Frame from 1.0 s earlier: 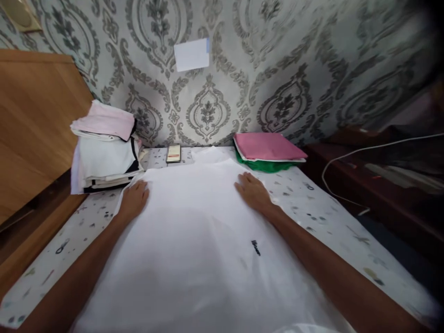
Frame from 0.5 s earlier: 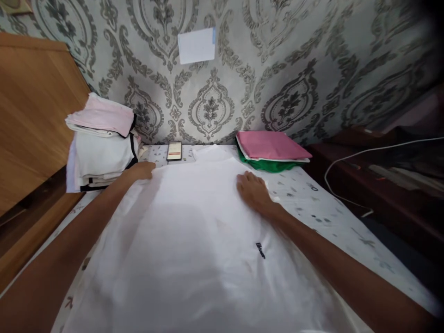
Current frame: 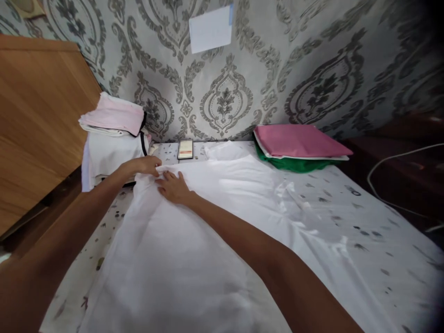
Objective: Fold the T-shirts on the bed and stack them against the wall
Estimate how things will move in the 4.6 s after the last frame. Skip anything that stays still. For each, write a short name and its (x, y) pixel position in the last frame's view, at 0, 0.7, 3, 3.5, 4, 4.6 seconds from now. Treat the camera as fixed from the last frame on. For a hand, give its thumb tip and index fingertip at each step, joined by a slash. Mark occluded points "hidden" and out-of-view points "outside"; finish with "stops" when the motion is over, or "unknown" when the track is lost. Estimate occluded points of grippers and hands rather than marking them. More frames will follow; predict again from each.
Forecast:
white T-shirt: (208, 245) (208, 245) (211, 255) (216, 266) (211, 272) (196, 253)
left hand: (156, 174)/(158, 172) (163, 195)/(160, 184) (140, 206)/(145, 203) (128, 208)/(131, 207) (128, 194)/(131, 191) (138, 195)/(137, 191)
right hand: (158, 187)/(156, 182) (180, 179)/(170, 175) (271, 170)/(276, 174) (283, 176)/(280, 172) (144, 205)/(143, 190) (144, 185)/(133, 186)

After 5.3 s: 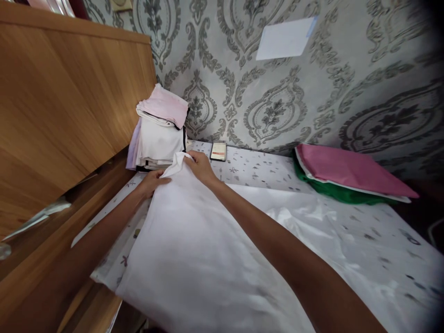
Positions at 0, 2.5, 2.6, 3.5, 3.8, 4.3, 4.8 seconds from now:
white T-shirt: (222, 248) (234, 270) (227, 266) (250, 272) (250, 272) (250, 272) (236, 271)
right hand: (184, 158)/(186, 163) (311, 208)/(300, 204) (298, 220)/(293, 217) (312, 225)/(309, 213) (302, 211)/(301, 202) (294, 212)/(291, 202) outside

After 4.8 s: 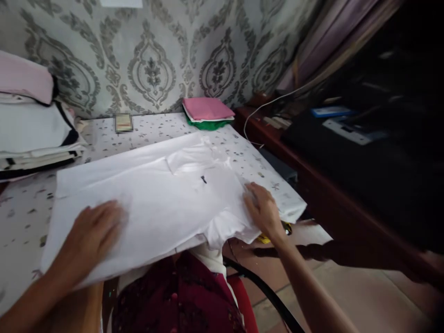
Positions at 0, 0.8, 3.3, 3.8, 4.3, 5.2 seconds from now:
white T-shirt: (160, 200) (162, 201) (164, 183) (171, 184) (168, 183) (162, 193)
left hand: (116, 224)/(122, 212) (88, 278)/(117, 253) (52, 229)/(49, 228) (37, 237)/(37, 238) (53, 213)/(55, 214) (194, 173)/(196, 169)
right hand: (244, 194)/(243, 185) (253, 222)/(263, 234) (231, 178)/(234, 174) unknown

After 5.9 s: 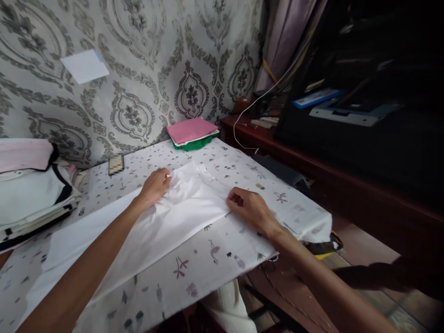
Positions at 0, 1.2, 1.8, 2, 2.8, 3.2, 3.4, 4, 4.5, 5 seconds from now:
white T-shirt: (149, 225) (153, 225) (148, 228) (147, 228) (139, 228) (141, 228) (137, 230) (132, 231) (140, 224) (137, 219)
left hand: (169, 178)/(170, 178) (178, 170)/(177, 170) (153, 193)/(149, 196) (152, 192)/(151, 193) (59, 243)/(73, 234) (39, 275)/(44, 276) (26, 272)/(29, 274) (5, 319)/(11, 323) (59, 234)/(52, 237) (54, 219)/(52, 216)
right hand: (230, 201)/(230, 204) (233, 203)/(233, 205) (199, 191)/(197, 191) (175, 186)/(174, 180) (144, 215)/(143, 208) (79, 317)/(75, 317) (78, 322)/(74, 324) (40, 301)/(44, 296) outside (29, 297)/(21, 297)

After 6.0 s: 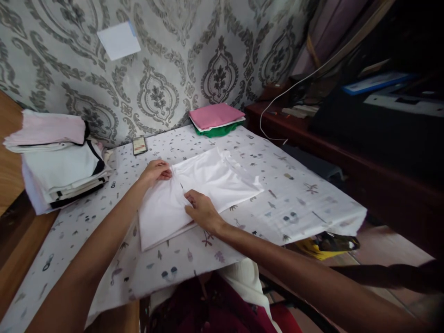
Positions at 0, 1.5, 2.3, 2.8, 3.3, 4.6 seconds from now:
white T-shirt: (196, 192) (192, 191) (192, 191) (192, 192) (205, 183) (221, 180)
left hand: (172, 165)/(168, 166) (159, 209)/(165, 200) (133, 181)/(134, 178) (146, 205)/(139, 208) (203, 166)/(203, 167) (249, 173)/(243, 174)
right hand: (186, 207)/(180, 199) (162, 186)/(164, 176) (154, 196)/(156, 186) (154, 180)/(152, 176) (205, 156)/(185, 161) (258, 147)/(247, 151)

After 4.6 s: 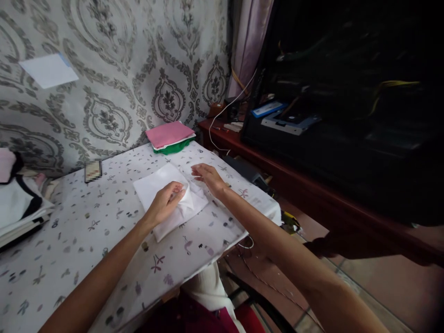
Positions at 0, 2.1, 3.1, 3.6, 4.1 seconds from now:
white T-shirt: (170, 198) (171, 197) (165, 141) (170, 132) (169, 130)
left hand: (185, 191)/(185, 190) (158, 219)/(159, 213) (147, 149)/(143, 139) (156, 139)/(152, 136) (151, 151)/(150, 151)
right hand: (196, 164)/(190, 168) (163, 178)/(163, 172) (181, 127)/(179, 124) (186, 130)/(187, 126) (176, 138)/(176, 134)

